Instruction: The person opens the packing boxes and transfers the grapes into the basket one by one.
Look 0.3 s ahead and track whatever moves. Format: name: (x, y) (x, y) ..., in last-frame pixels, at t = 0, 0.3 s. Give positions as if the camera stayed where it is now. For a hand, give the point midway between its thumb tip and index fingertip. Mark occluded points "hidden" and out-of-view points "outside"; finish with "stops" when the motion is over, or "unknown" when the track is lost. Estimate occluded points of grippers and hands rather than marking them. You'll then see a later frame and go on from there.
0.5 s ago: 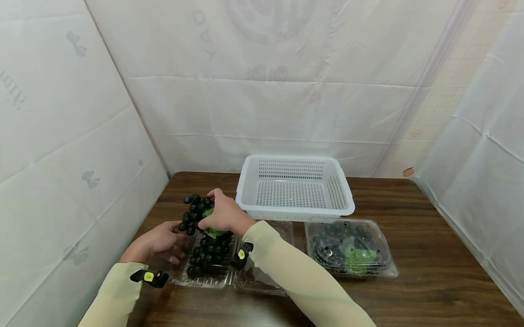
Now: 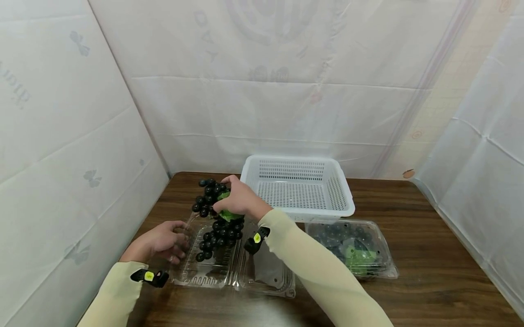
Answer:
black grape bunch with green leaf: (219, 219) (231, 204)
right hand: (210, 195) (223, 181)

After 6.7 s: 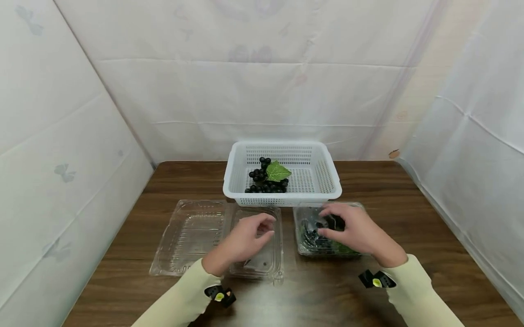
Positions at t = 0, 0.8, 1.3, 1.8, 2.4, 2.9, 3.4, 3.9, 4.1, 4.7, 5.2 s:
left hand: (268, 227) (289, 231) (290, 232) (292, 231) stops
right hand: (312, 225) (317, 241) (317, 239) (314, 239) (309, 239) (308, 240) (307, 238) (305, 237) (305, 233) (306, 233) (309, 236)

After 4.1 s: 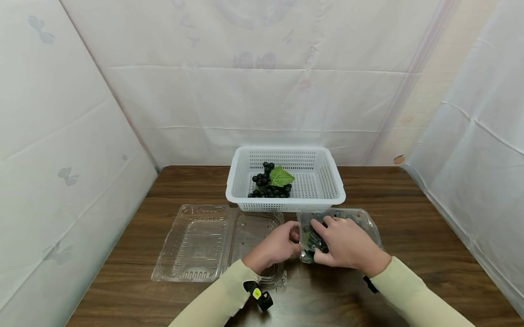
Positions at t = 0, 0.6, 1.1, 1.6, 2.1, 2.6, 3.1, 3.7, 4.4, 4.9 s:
clear plastic clamshell box: (340, 237) (340, 237) (340, 237) (339, 237) (337, 237) (337, 238) (336, 238) (336, 238) (344, 240) (352, 244)
black grape bunch with two green leaves: (332, 239) (333, 239) (333, 239) (334, 240) (335, 241) (335, 241) (335, 241) (335, 242) (341, 249) (347, 255)
left hand: (296, 237) (297, 236) (297, 236) (298, 237) (298, 237) (297, 237) (298, 237) (298, 237) (302, 241) (305, 245)
right hand: (308, 238) (309, 238) (313, 241) (325, 244) (346, 242) (350, 242) (350, 242) (351, 239) (364, 226) (375, 215)

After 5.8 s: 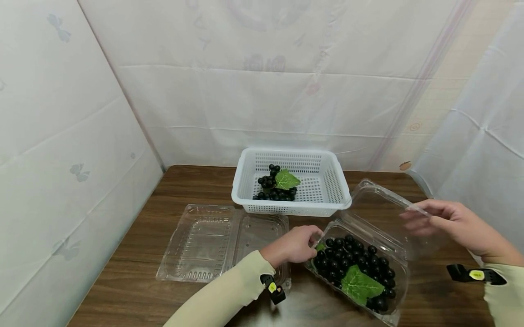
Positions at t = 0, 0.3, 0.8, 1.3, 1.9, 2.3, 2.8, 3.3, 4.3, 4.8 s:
black grape bunch with two green leaves: (355, 271) (351, 272) (344, 273) (337, 270) (335, 267) (335, 266) (332, 260) (328, 255) stops
left hand: (314, 246) (310, 242) (307, 238) (305, 232) (293, 222) (293, 252) (297, 248) (294, 236) (295, 231) (294, 232)
right hand: (409, 215) (411, 216) (415, 223) (416, 230) (415, 230) (416, 230) (416, 241) (409, 255) (400, 262) (397, 258)

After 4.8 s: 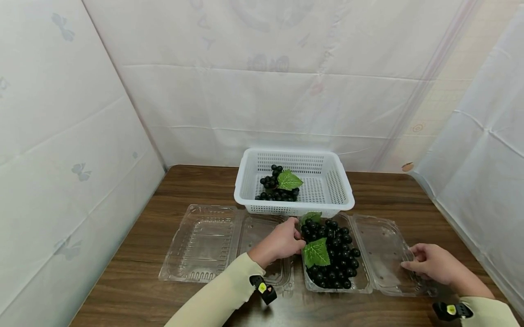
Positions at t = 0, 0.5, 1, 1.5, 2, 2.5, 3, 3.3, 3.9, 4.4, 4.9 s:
right hand: (400, 260) (403, 254) (378, 235) (345, 230) (331, 227) (323, 230) (315, 233) stops

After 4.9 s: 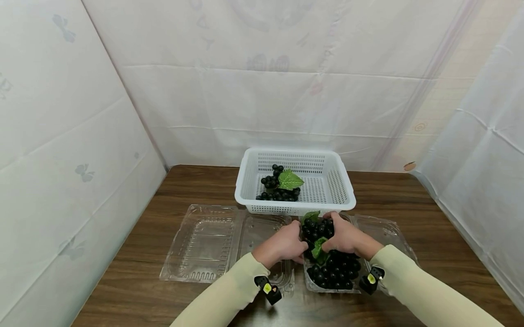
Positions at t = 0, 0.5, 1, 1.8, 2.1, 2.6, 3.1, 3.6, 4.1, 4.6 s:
black grape bunch with two green leaves: (331, 253) (331, 253) (331, 253) (334, 253) (337, 250) (341, 246) (341, 239) (344, 221) (343, 198) (339, 180)
right hand: (317, 234) (317, 232) (317, 232) (320, 229) (323, 224) (327, 215) (328, 207) (329, 189) (330, 170) (328, 153)

